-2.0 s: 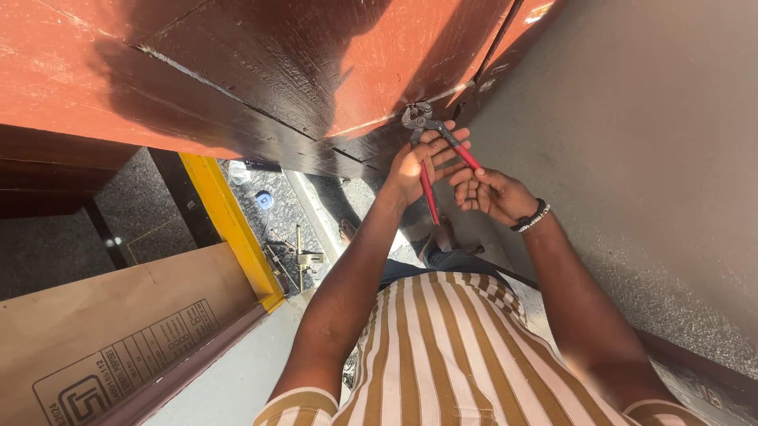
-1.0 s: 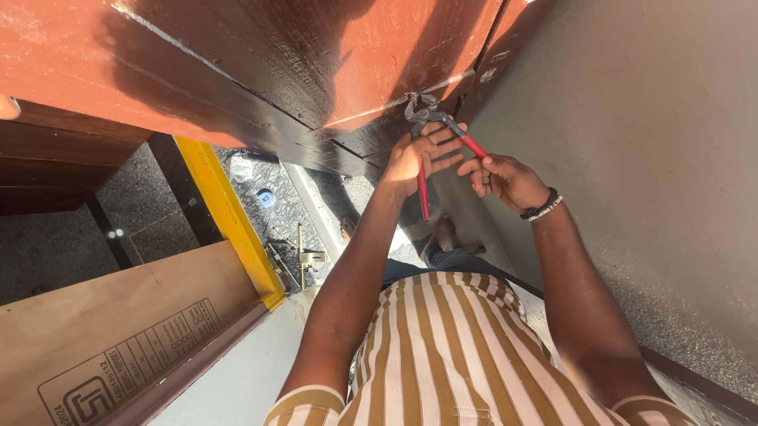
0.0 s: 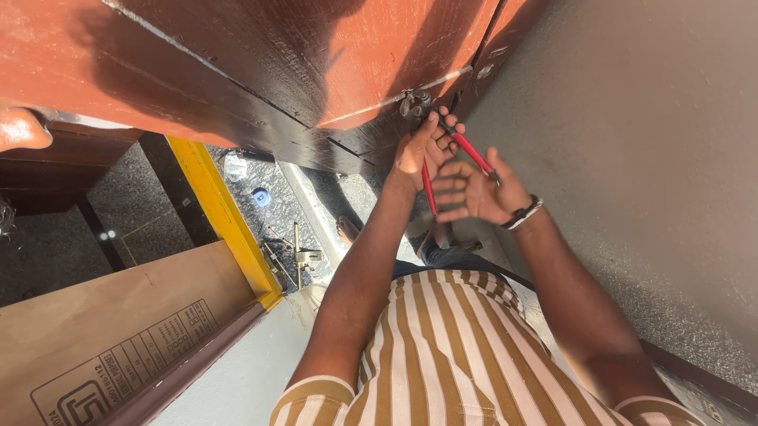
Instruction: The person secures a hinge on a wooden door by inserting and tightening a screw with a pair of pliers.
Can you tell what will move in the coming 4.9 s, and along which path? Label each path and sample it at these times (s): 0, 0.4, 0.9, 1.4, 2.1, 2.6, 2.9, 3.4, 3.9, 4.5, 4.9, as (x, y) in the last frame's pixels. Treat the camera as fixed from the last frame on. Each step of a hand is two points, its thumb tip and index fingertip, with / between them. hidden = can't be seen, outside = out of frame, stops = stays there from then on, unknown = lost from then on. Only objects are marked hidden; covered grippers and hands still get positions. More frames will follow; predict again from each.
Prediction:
left hand: (432, 115)/(443, 112) (436, 119)/(450, 116) (451, 145)/(455, 125) (441, 132)/(450, 128) (449, 162)/(457, 128) (440, 161)/(458, 122) (434, 153)/(457, 124) (457, 142)/(455, 132) (423, 146)/(450, 124) (452, 137)/(460, 128) (415, 145)/(444, 129)
right hand: (494, 150)/(443, 174) (441, 183)/(455, 167) (509, 145)/(449, 173) (457, 190)/(433, 190) (520, 155)/(450, 192) (493, 159)/(422, 191) (489, 165)/(437, 187) (441, 208)/(465, 173) (488, 176)/(415, 200) (455, 203)/(473, 181) (478, 176)/(413, 205)

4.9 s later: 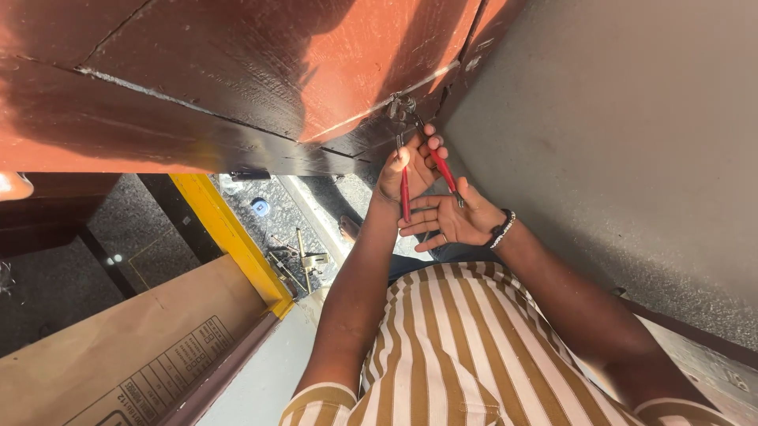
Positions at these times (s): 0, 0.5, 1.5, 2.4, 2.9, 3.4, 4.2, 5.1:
left hand: (400, 151)/(428, 131) (433, 130)/(433, 137) (403, 147)/(436, 128) (419, 135)/(438, 129) (444, 133)/(445, 126) (413, 135)/(441, 125) (411, 148)/(443, 126) (420, 159)/(441, 139)
right hand: (465, 177)/(404, 210) (431, 206)/(449, 186) (460, 181)/(408, 204) (463, 171)/(420, 191) (440, 200)/(469, 162) (468, 169)/(421, 204) (472, 172)/(416, 203) (479, 173)/(423, 207)

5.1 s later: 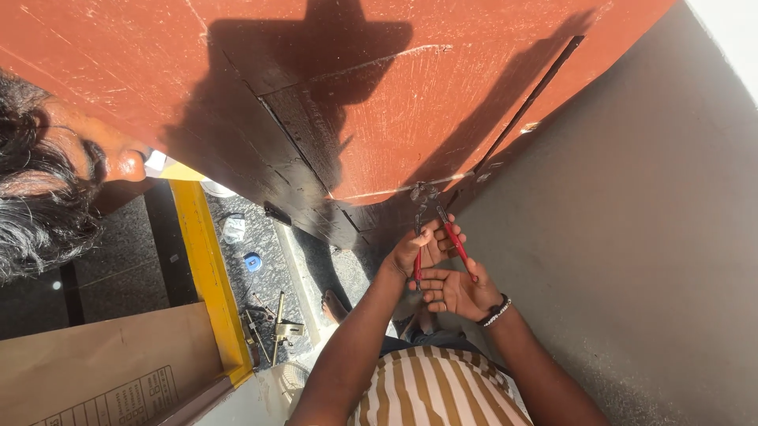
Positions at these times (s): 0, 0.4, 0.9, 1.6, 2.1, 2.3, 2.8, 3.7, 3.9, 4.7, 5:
red-handled pincer pliers: (434, 221) (436, 221) (436, 222) (422, 240) (368, 279) (359, 262) (357, 252) stops
left hand: (427, 232)/(447, 220) (464, 218)/(452, 215) (422, 220)/(455, 211) (423, 237)/(436, 241) (371, 271)/(381, 276) (363, 257)/(373, 264) (360, 250)/(369, 257) stops
right hand: (475, 257)/(418, 274) (436, 278)/(464, 259) (476, 249)/(420, 269) (447, 262)/(447, 255) (421, 179)/(416, 194) (421, 182)/(429, 191) (433, 182)/(426, 192) (412, 193)/(421, 190) (413, 194)/(423, 191) (414, 185)/(423, 182) (420, 188)/(419, 196)

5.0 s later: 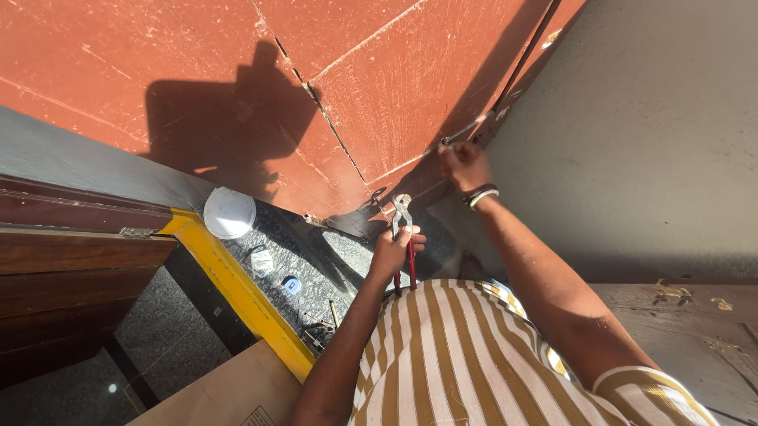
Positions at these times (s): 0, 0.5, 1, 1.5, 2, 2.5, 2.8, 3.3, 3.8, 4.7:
red-handled pincer pliers: (403, 231) (403, 232) (406, 232) (406, 230) (405, 231) (410, 228) (411, 212) (401, 219) (401, 220) (413, 245)
left hand: (407, 227)/(417, 229) (410, 229)/(418, 230) (411, 228)/(418, 231) (410, 227)/(419, 230) (410, 226)/(419, 230) (414, 224)/(424, 228) (414, 212)/(424, 214) (405, 215)/(412, 214) (406, 216)/(410, 211) (413, 242)/(426, 242)
right hand: (445, 146)/(446, 155) (438, 148)/(441, 151) (448, 140)/(432, 158) (440, 152)/(450, 150) (449, 136)/(438, 154) (437, 153)/(442, 155) (437, 147)/(433, 161) (444, 146)/(442, 152) (441, 147)/(442, 153) (436, 149)/(430, 158)

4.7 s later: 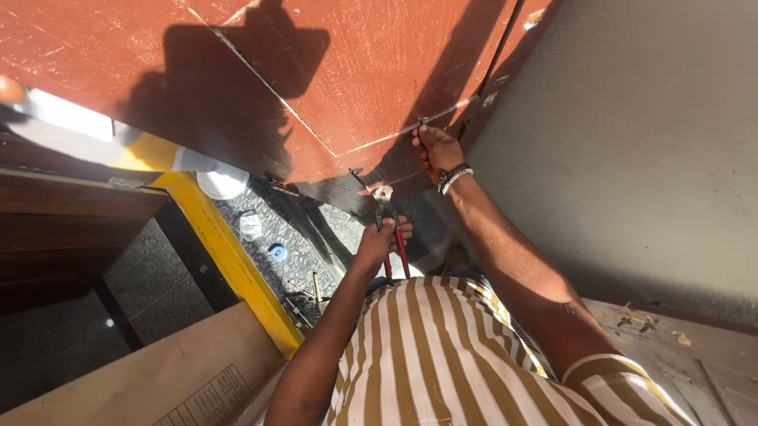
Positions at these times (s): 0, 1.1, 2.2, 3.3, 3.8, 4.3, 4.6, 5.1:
red-handled pincer pliers: (390, 222) (299, 284) (395, 273) (413, 272) (409, 260) (465, 204) (468, 135) (450, 114)
left hand: (389, 219)/(403, 221) (279, 311)/(276, 298) (293, 277)/(290, 285) (298, 281)/(305, 281) (312, 278)/(314, 274) (369, 195)/(371, 187) (428, 148)/(418, 132) (443, 133)/(448, 136)
right hand: (423, 126)/(417, 135) (289, 279)/(291, 280) (389, 268)/(392, 267) (401, 269)/(406, 269) (403, 261)/(402, 258) (463, 207)/(462, 194) (462, 144)/(450, 136) (462, 110)/(455, 108)

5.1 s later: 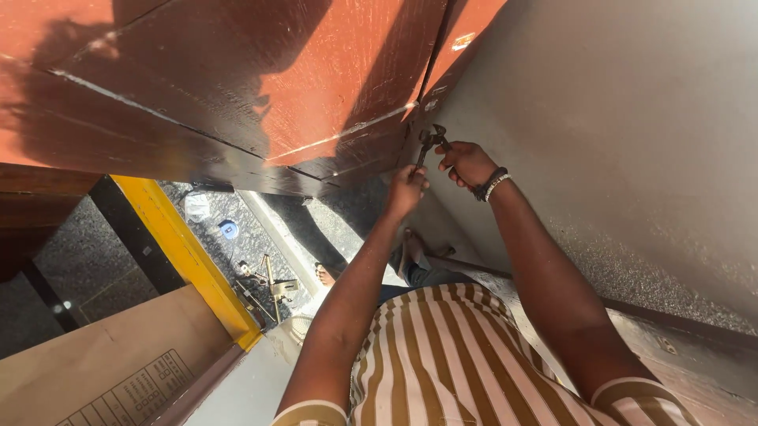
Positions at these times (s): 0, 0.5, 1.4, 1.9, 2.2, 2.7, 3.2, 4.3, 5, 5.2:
red-handled pincer pliers: (431, 154) (428, 145) (433, 150) (439, 149) (439, 145) (455, 131) (456, 141) stops
left hand: (422, 169)/(427, 171) (419, 152)/(430, 156) (444, 140)/(436, 162) (461, 149)/(456, 152) (456, 150)/(458, 142) (462, 136)/(475, 123) (491, 134)/(443, 152) (472, 146)/(462, 139) (464, 152)/(475, 144) (453, 150)/(470, 141)
right hand: (446, 159)/(437, 151) (438, 153)/(433, 140) (441, 182)/(428, 184) (424, 195)/(451, 164) (490, 160)/(452, 179) (502, 150)/(455, 158) (504, 152)/(462, 164) (468, 180)/(461, 170) (500, 159)/(449, 188) (488, 176)/(433, 193)

